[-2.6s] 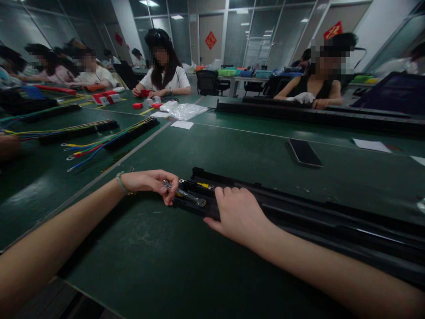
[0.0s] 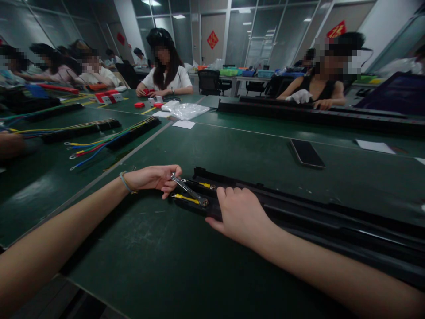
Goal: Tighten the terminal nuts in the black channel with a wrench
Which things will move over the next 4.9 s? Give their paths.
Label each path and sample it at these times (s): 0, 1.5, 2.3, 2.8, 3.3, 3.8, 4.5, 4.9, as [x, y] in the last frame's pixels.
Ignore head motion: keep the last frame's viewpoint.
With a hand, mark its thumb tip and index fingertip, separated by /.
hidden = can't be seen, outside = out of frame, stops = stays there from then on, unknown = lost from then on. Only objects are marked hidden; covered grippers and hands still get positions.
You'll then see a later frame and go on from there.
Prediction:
left hand: [173, 180]/[178, 177] [166, 181]/[173, 182] [167, 187]/[170, 186] [168, 186]/[170, 186] [168, 187]/[171, 186] [169, 186]/[171, 186] stops

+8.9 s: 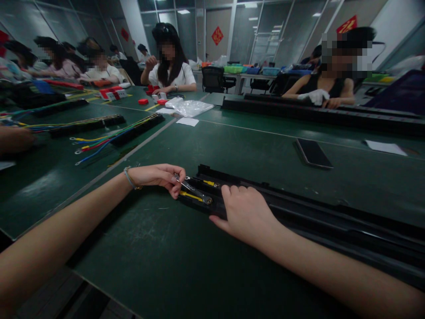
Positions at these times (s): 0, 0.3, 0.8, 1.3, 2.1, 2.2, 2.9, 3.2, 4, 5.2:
left hand: [179, 182]/[181, 182] [173, 188]/[175, 186] [173, 184]/[181, 182] [173, 184]/[181, 182] [170, 185]/[178, 183] [169, 181]/[182, 178] [163, 191]/[170, 193] [162, 194]/[169, 195] [174, 184]/[177, 183] [176, 171]/[182, 176]

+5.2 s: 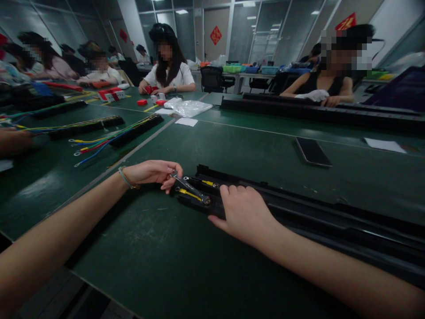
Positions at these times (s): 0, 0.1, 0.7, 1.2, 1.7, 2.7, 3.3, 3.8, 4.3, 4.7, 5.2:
left hand: [175, 172]/[181, 176] [173, 175]/[178, 179] [172, 177]/[171, 180] [168, 172]/[169, 176] [159, 182]/[162, 182] [158, 179]/[164, 180] [162, 180]/[171, 182] [168, 184]/[174, 185] [172, 188]/[176, 186] [173, 188]/[177, 186] [175, 188]/[178, 186]

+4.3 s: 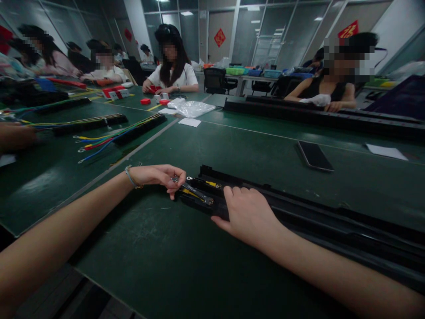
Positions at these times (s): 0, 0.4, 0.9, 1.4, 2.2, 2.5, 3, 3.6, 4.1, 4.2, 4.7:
left hand: [176, 187]/[180, 186] [177, 188]/[181, 186] [179, 188]/[182, 186] [177, 189]/[180, 186] [178, 189]/[178, 186] [177, 189]/[178, 186] [177, 190]/[178, 186] [177, 185]/[176, 185] [175, 185]/[177, 183] [178, 180]/[182, 179] [180, 169]/[185, 171]

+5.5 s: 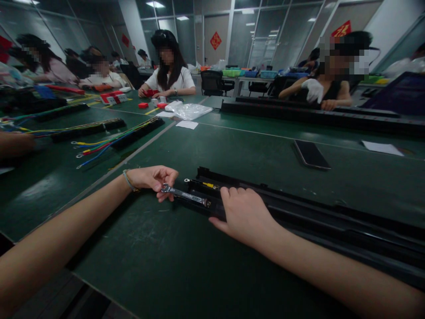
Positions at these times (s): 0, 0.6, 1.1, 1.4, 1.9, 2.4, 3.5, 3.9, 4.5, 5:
silver metal wrench: [186, 196] [191, 187] [186, 196] [191, 189] [188, 193] [188, 191] [186, 195] [191, 189] [187, 194] [190, 191]
left hand: [162, 192]/[169, 185] [175, 173]/[179, 172] [162, 191]/[168, 185] [174, 175]/[178, 174] [166, 184]/[171, 180] [169, 181]/[172, 179] [163, 191]/[169, 188] [174, 175]/[179, 176] [165, 187]/[172, 185] [171, 181]/[176, 182]

